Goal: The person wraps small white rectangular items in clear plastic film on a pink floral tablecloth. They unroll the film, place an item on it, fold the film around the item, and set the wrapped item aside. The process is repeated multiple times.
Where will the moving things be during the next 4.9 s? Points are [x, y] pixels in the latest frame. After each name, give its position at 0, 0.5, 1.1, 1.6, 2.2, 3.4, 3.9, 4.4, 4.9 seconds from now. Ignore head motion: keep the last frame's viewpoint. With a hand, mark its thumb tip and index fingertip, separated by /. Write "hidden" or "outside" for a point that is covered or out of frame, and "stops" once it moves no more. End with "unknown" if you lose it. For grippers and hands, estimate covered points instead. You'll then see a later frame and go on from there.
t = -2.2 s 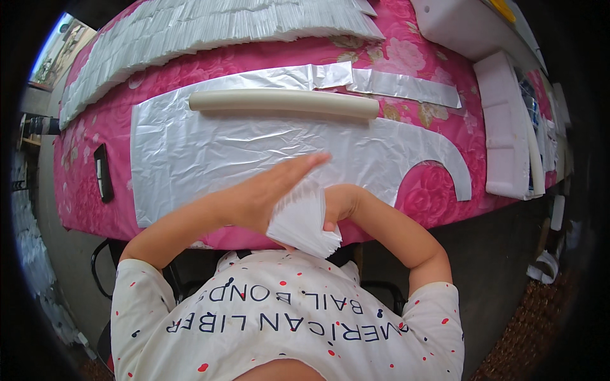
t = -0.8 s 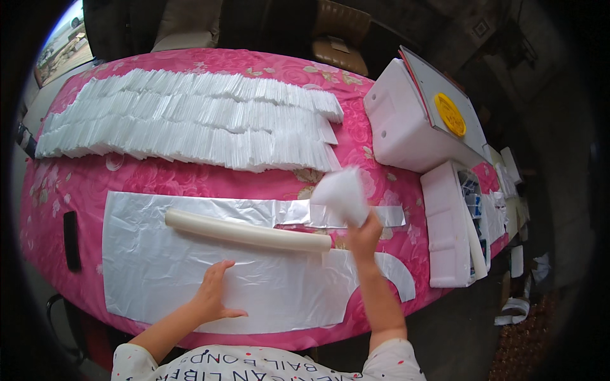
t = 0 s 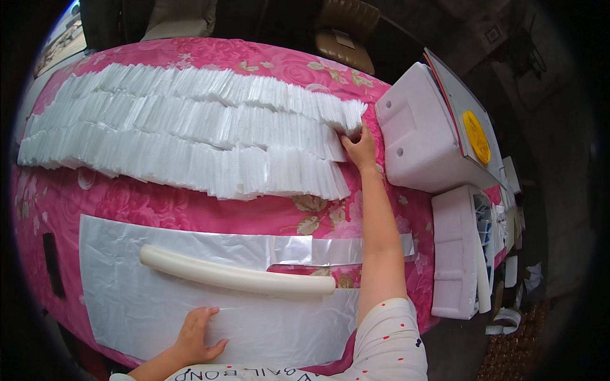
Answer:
long white roller tube: [235, 277] [235, 277] [235, 277] [224, 275] [244, 320] [264, 350] [259, 328] stops
thin translucent plastic apron sheet: [229, 300] [229, 300] [229, 300] [229, 300] [229, 300] [203, 282] [205, 304] [206, 294] [206, 292]
left hand: [224, 342]/[210, 308] [223, 341]/[212, 310] [223, 340]/[212, 311] [223, 341]/[223, 324] [257, 344]/[247, 315] [117, 304]/[120, 299] [243, 340]/[250, 321] [244, 334]/[242, 308] [244, 336]/[242, 309]
right hand: [344, 134]/[358, 121] [346, 135]/[361, 124] [351, 133]/[371, 113] [291, 281]/[287, 255] [316, 326]/[320, 309] outside/[281, 376] outside/[274, 376] [252, 321]/[268, 325] [346, 224]/[341, 214]

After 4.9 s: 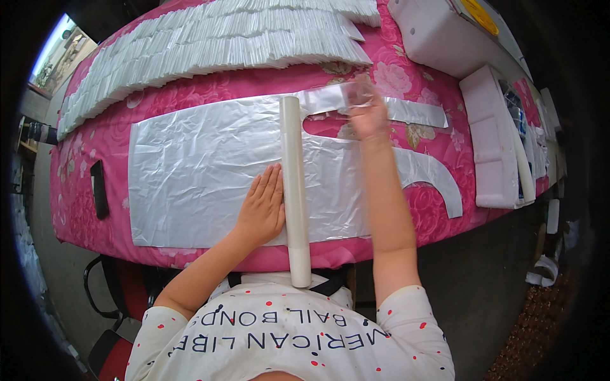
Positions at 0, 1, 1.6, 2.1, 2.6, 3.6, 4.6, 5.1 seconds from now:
long white roller tube: [294, 189] [294, 189] [299, 187] [207, 193] [156, 189] [236, 173] [245, 231] [243, 273]
thin translucent plastic apron sheet: [248, 171] [223, 171] [227, 174] [191, 180] [162, 183] [242, 156] [252, 218] [353, 162]
left hand: [281, 204]/[280, 172] [286, 201]/[281, 168] [265, 113]/[279, 121] [146, 186]/[153, 174] [177, 253]/[144, 241] [223, 237]/[227, 227] [221, 283]/[237, 276] [207, 310]/[215, 296]
right hand: [371, 86]/[365, 78] [147, 215]/[147, 188] [313, 207]/[303, 177] [185, 252]/[169, 233] [141, 212]/[132, 192] [209, 165]/[225, 151] [283, 152]/[285, 155] [397, 106]/[396, 108]

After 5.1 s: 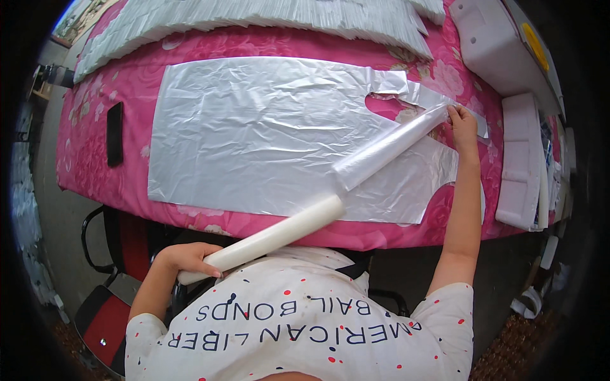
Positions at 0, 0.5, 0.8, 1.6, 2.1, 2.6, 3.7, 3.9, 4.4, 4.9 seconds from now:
long white roller tube: [265, 242] [307, 193] [309, 181] [402, 135] [317, 181] [319, 90] [319, 101] stops
thin translucent plastic apron sheet: [391, 149] [309, 154] [305, 152] [304, 152] [300, 156] [298, 162] [299, 143] [300, 141] [301, 144] [302, 170]
left hand: [222, 279]/[231, 264] [273, 198]/[283, 171] [285, 247]/[296, 206] [286, 250]/[302, 211] [297, 234]/[318, 218] [290, 241]/[310, 225] [285, 172]/[278, 141] [301, 192]/[301, 152] [299, 184]/[301, 147] [284, 203]/[299, 184]
right hand: [448, 106]/[445, 108] [345, 92]/[344, 95] [343, 92]/[343, 93] [402, 149]/[409, 126] [329, 192]/[315, 172] [328, 95]/[317, 72] [312, 163]/[316, 173] [311, 158]/[315, 170] [319, 166]/[314, 143] [319, 187]/[311, 179]

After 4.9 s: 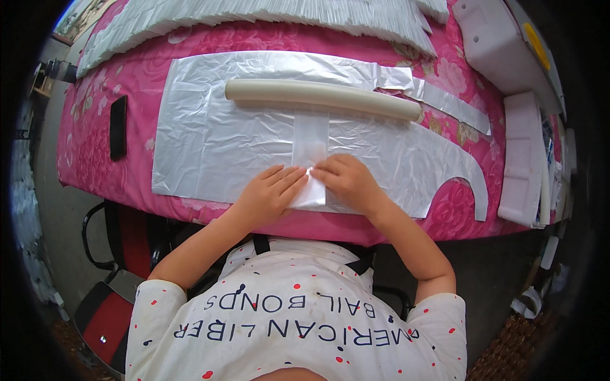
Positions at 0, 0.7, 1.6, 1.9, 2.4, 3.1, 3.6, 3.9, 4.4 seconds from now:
long white roller tube: [325, 95] [325, 95] [325, 95] [325, 95] [325, 95] [325, 95] [322, 95] [325, 130] [355, 156]
thin translucent plastic apron sheet: [310, 162] [309, 156] [317, 151] [307, 175] [275, 228] [450, 75] [456, 76] stops
left hand: [290, 196]/[305, 177] [297, 170]/[288, 145] [332, 186]/[317, 130] [310, 220]/[309, 164] [273, 237]/[288, 206] [284, 223]/[281, 174] [317, 195]/[322, 150] [338, 190]/[337, 141] [366, 220]/[371, 178]
right hand: [325, 181]/[317, 173] [326, 165]/[327, 168] [326, 161]/[330, 170] [339, 207]/[347, 201] [298, 222]/[289, 207] [458, 90]/[458, 82] [383, 132]/[384, 105] [349, 200]/[354, 172] [473, 189]/[478, 181]

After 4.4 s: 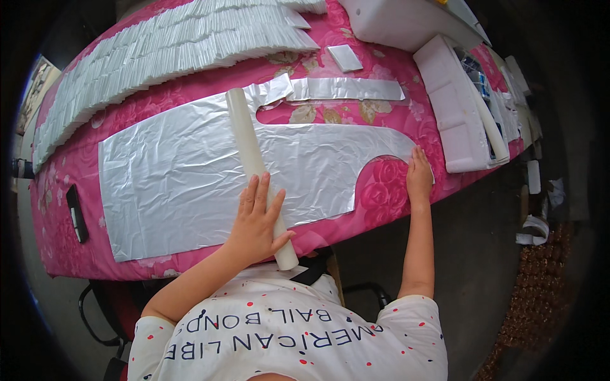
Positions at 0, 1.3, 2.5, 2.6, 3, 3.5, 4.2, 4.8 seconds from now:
thin translucent plastic apron sheet: [238, 176] [212, 176] [209, 171] [210, 171] [212, 171] [192, 179] stops
left hand: [292, 233]/[281, 192] [134, 196]/[128, 177] [250, 197]/[244, 166] [251, 197]/[244, 166] [251, 199]/[245, 166] [253, 198]/[244, 167] [256, 194]/[247, 163] [223, 130]/[233, 120]
right hand: [410, 158]/[413, 148] [275, 261]/[293, 249] [249, 109]/[250, 120] [261, 97]/[257, 100] [372, 65]/[364, 58] [152, 129]/[155, 125] [165, 272]/[157, 261] [274, 213]/[265, 195]

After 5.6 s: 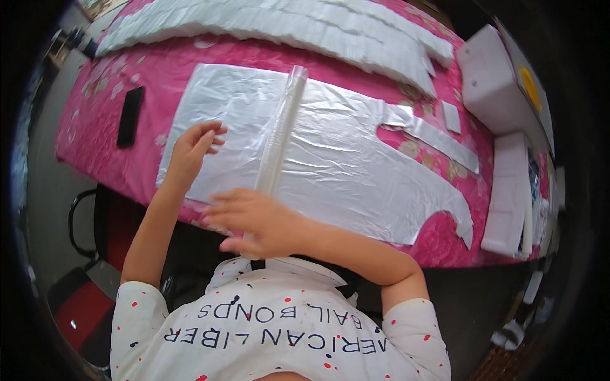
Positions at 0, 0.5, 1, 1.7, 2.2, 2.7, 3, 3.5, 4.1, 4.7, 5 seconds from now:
long white roller tube: [272, 162] [210, 143] [200, 139] [279, 139] [287, 158] [267, 206] [267, 205] [264, 206] [271, 208] [266, 256] [300, 204]
thin translucent plastic apron sheet: [253, 145] [210, 139] [199, 124] [283, 125] [295, 145] [275, 196] [275, 195] [272, 195] [281, 195] [356, 159] [328, 159]
left hand: [211, 134]/[220, 125] [201, 215]/[176, 189] [203, 218]/[202, 196] [264, 231]/[274, 201] [255, 199]/[267, 201] [237, 237]/[248, 251] [235, 236]/[247, 252] [231, 233]/[249, 255] [240, 251]/[241, 251] [217, 277]/[221, 266] [266, 214]/[276, 186]
right hand: [228, 242]/[212, 215] [200, 163]/[190, 134] [182, 126]/[201, 107] [262, 111]/[274, 100] [278, 134]/[290, 127] [357, 123]/[355, 120] [331, 130]/[327, 130] [324, 136]/[320, 135] [335, 134]/[333, 138] [413, 111]/[412, 111] [378, 102]/[377, 101]

